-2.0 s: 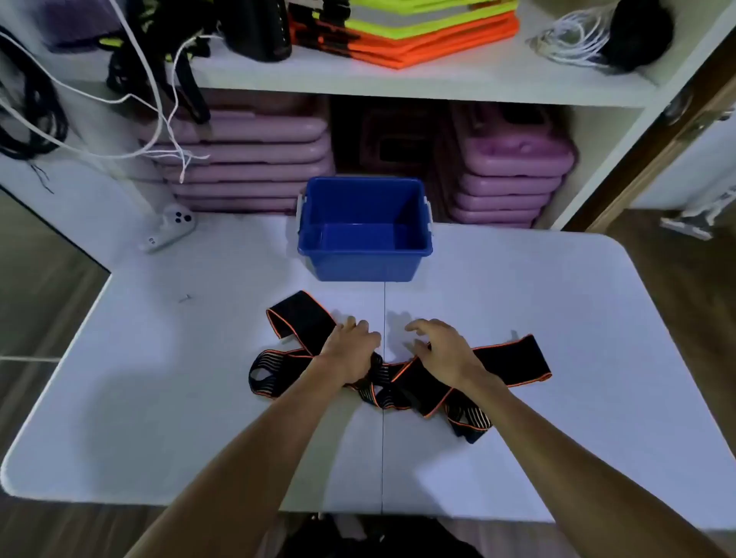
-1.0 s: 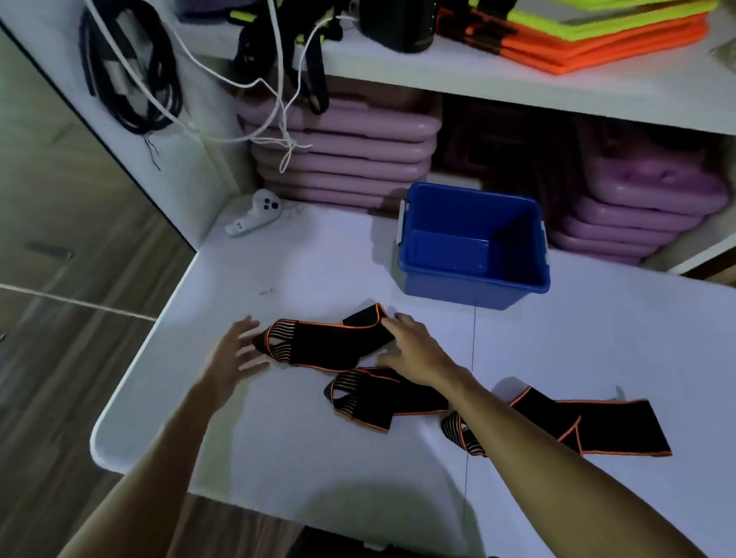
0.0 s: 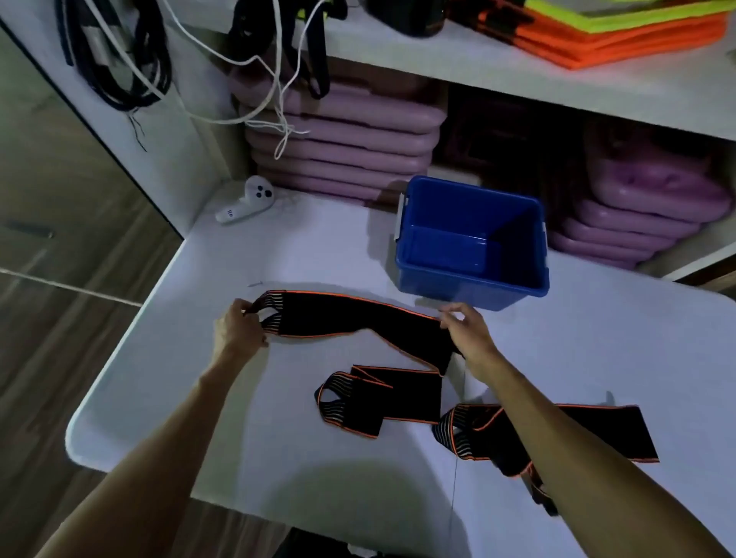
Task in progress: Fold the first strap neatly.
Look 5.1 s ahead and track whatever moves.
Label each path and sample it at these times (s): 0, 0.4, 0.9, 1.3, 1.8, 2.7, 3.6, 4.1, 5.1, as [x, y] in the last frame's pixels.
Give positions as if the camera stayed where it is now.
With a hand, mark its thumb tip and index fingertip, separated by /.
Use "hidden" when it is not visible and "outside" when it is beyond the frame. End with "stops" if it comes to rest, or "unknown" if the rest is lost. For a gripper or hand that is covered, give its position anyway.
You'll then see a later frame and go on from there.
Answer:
black strap with orange trim: [354, 315] [370, 341] [387, 341] [387, 341] [387, 341] [382, 335] [353, 339] [346, 374] [341, 387]
black strap with orange trim: [379, 398] [379, 398] [385, 401] [379, 370] [378, 334] [370, 332] [343, 337] [329, 361] [322, 359]
left hand: [247, 319]/[255, 312] [268, 313]/[267, 302] [339, 382]/[322, 364] [296, 341]/[301, 335] [296, 303]/[287, 299] [276, 314]/[264, 298] [257, 293]/[238, 287] [365, 420]/[356, 400] [348, 413]/[340, 405]
right hand: [443, 315]/[439, 314] [461, 347]/[453, 333] [425, 384]/[430, 369] [446, 362]/[450, 366] [469, 343]/[465, 324] [439, 377]/[442, 326] [409, 408]/[415, 362] [399, 451]/[385, 402] [367, 402]/[362, 390]

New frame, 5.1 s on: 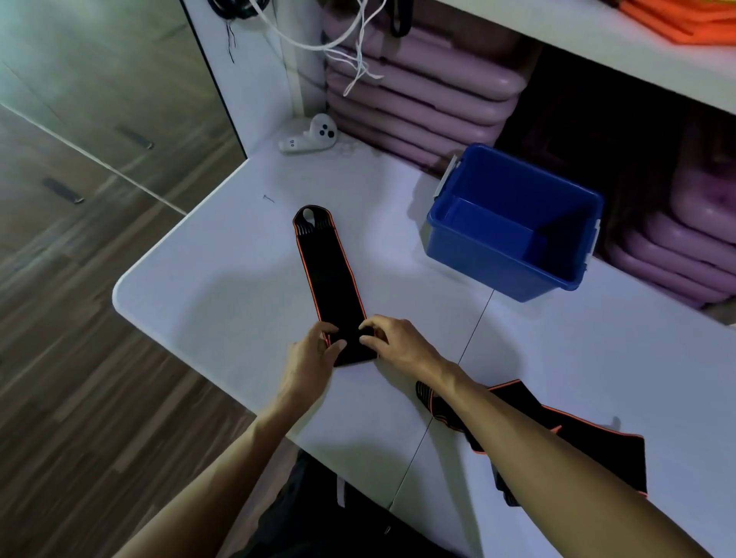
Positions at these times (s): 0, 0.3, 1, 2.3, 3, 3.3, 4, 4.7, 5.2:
black strap with orange trim: [332, 288] [330, 284] [330, 280] [334, 278] [333, 275] [333, 273] [333, 266] stops
black strap with orange trim: [332, 288] [331, 286] [333, 285] [338, 283] [336, 280] [336, 279] [336, 271] stops
left hand: [341, 340]/[336, 333] [337, 339]/[332, 333] [342, 365]/[336, 338] [327, 291]/[320, 306] [319, 295]/[327, 290] [329, 348]/[326, 312] [325, 322]/[327, 307] [324, 293]/[329, 280] [330, 314]/[328, 286]
right hand: [361, 337]/[361, 327] [358, 333]/[358, 323] [367, 356]/[361, 332] [358, 332]/[361, 320] [357, 327]/[350, 314] [354, 323]/[350, 314] [351, 322]/[352, 305] [352, 291]/[350, 285] [348, 306]/[351, 284]

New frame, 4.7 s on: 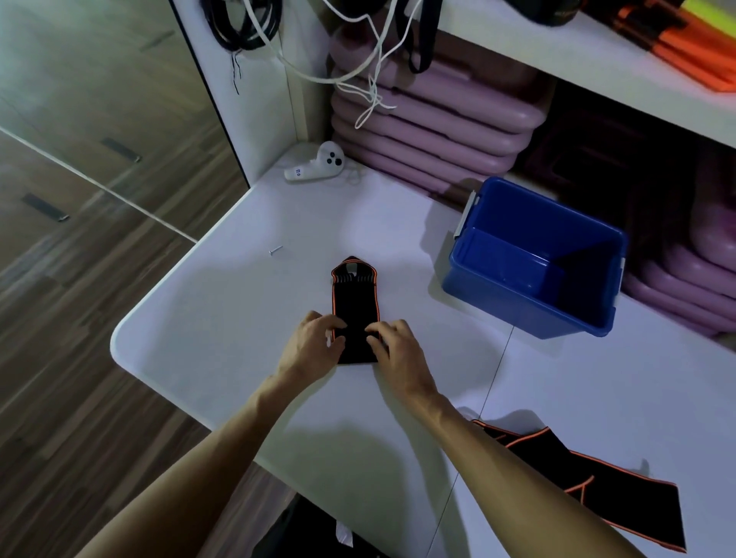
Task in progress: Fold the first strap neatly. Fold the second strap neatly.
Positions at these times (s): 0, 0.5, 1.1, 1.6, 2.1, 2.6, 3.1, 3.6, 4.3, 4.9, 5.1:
black strap with orange trim: [355, 313] [353, 316] [356, 319] [360, 328] [362, 320] [368, 325] [445, 319] [454, 310] stops
black strap with orange trim: [355, 313] [353, 316] [356, 319] [360, 328] [362, 320] [368, 325] [445, 319] [454, 310] stops
black strap with orange trim: [549, 460] [549, 460] [549, 460] [549, 460] [549, 460] [549, 460] [549, 460] [549, 460] [539, 476] [545, 487] [535, 513]
left hand: [340, 339]/[345, 324] [349, 364]/[345, 332] [345, 327]/[335, 317] [342, 353]/[346, 319] [343, 325]/[338, 326] [351, 334]/[358, 307] [430, 318]/[443, 303] [432, 320]/[446, 288] [508, 485]/[508, 446] outside/[526, 550] [483, 551]/[487, 548]
right hand: [371, 337]/[368, 329] [368, 354]/[368, 328] [368, 324]/[370, 319] [372, 340]/[377, 321] [371, 325]/[374, 317] [376, 342]/[376, 324] [449, 340]/[459, 314] [455, 327]/[487, 296] [573, 477]/[588, 462] outside [586, 547]/[604, 516]

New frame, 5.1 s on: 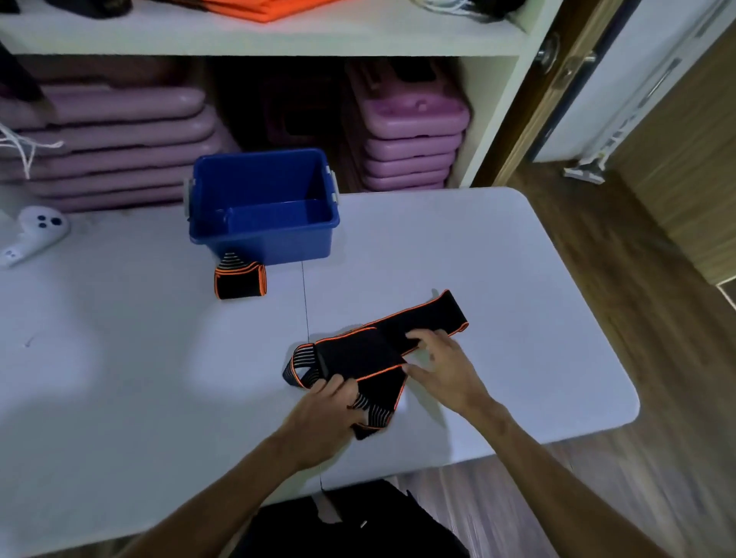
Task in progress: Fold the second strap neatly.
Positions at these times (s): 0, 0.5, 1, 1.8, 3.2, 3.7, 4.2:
black strap with orange trim: [368, 374] [329, 403] [331, 365] [338, 378] [318, 381] [285, 366] [209, 368]
black strap with orange trim: [405, 328] [405, 328] [405, 328] [375, 331] [316, 374] [284, 364] [208, 368]
left hand: [346, 429]/[351, 425] [283, 428]/[259, 450] [226, 385]/[222, 380] [274, 329]/[275, 325] [201, 377]/[202, 375] [174, 352]/[162, 349] [268, 431]/[252, 414]
right hand: [404, 367]/[405, 340] [353, 362]/[342, 323] [410, 345]/[416, 343] [457, 313]/[459, 315] [406, 360]/[419, 364] [376, 378]/[369, 355] [284, 409]/[275, 389]

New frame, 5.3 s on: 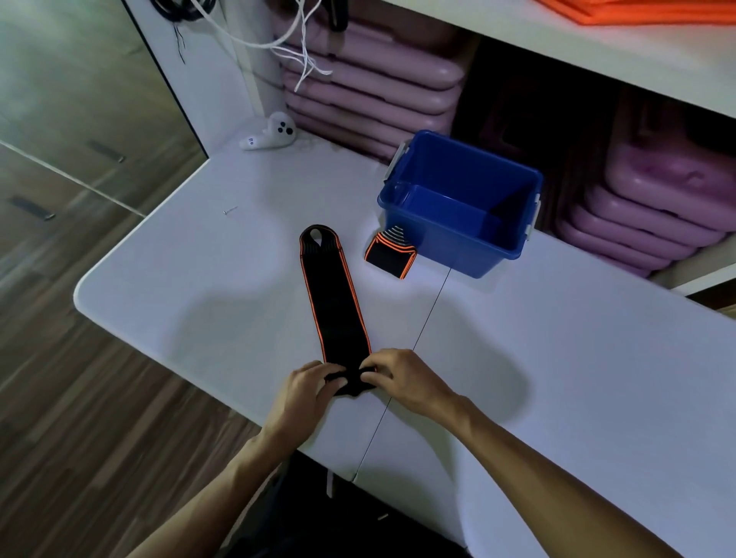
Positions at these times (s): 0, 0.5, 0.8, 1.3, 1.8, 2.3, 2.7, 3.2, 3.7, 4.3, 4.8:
black strap with orange trim: [335, 311] [334, 309] [334, 306] [334, 309] [331, 303] [334, 301] [332, 294] [337, 289] [337, 292] [338, 294] [338, 287]
black strap with orange trim: [335, 311] [334, 309] [334, 307] [334, 309] [331, 303] [334, 301] [331, 293] [337, 289] [337, 291] [337, 292] [337, 285]
left hand: [343, 377]/[342, 369] [340, 375]/[338, 376] [349, 395]/[338, 379] [336, 390]/[337, 357] [329, 356]/[328, 353] [335, 378]/[329, 351] [324, 348]/[325, 338] [320, 317]/[313, 312] [335, 293]/[339, 292] [342, 273]/[346, 260] [323, 334]/[329, 307]
right hand: [362, 371]/[360, 367] [361, 371]/[358, 370] [355, 399]/[360, 371] [361, 381]/[357, 367] [352, 347]/[351, 345] [364, 376]/[360, 343] [356, 340]/[352, 326] [347, 320]/[352, 310] [349, 325]/[352, 317] [348, 322]/[349, 316] [339, 342]/[348, 308]

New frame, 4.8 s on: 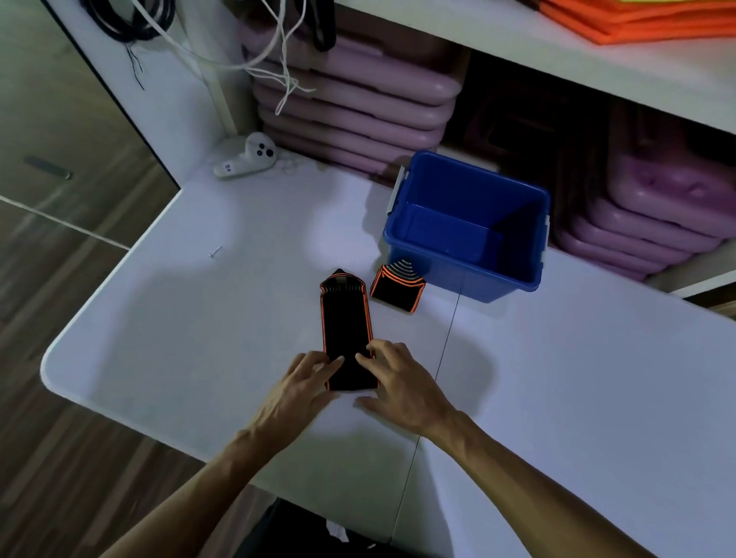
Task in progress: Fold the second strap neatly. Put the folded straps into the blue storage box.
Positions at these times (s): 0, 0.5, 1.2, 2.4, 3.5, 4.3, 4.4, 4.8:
black strap with orange trim: [346, 331] [345, 320] [347, 322] [363, 322] [426, 203] [433, 203] stops
black strap with orange trim: [346, 331] [345, 320] [347, 322] [363, 322] [426, 203] [433, 203] stops
left hand: [338, 390]/[341, 357] [330, 341]/[325, 338] [334, 351]/[332, 326] [348, 320]/[347, 309] [401, 206]/[406, 175] stops
right hand: [357, 396]/[360, 354] [359, 342]/[363, 330] [357, 349]/[366, 326] [365, 340]/[370, 304] [433, 217]/[437, 195] [399, 320]/[428, 270] [400, 314]/[424, 266] [398, 314]/[409, 291]

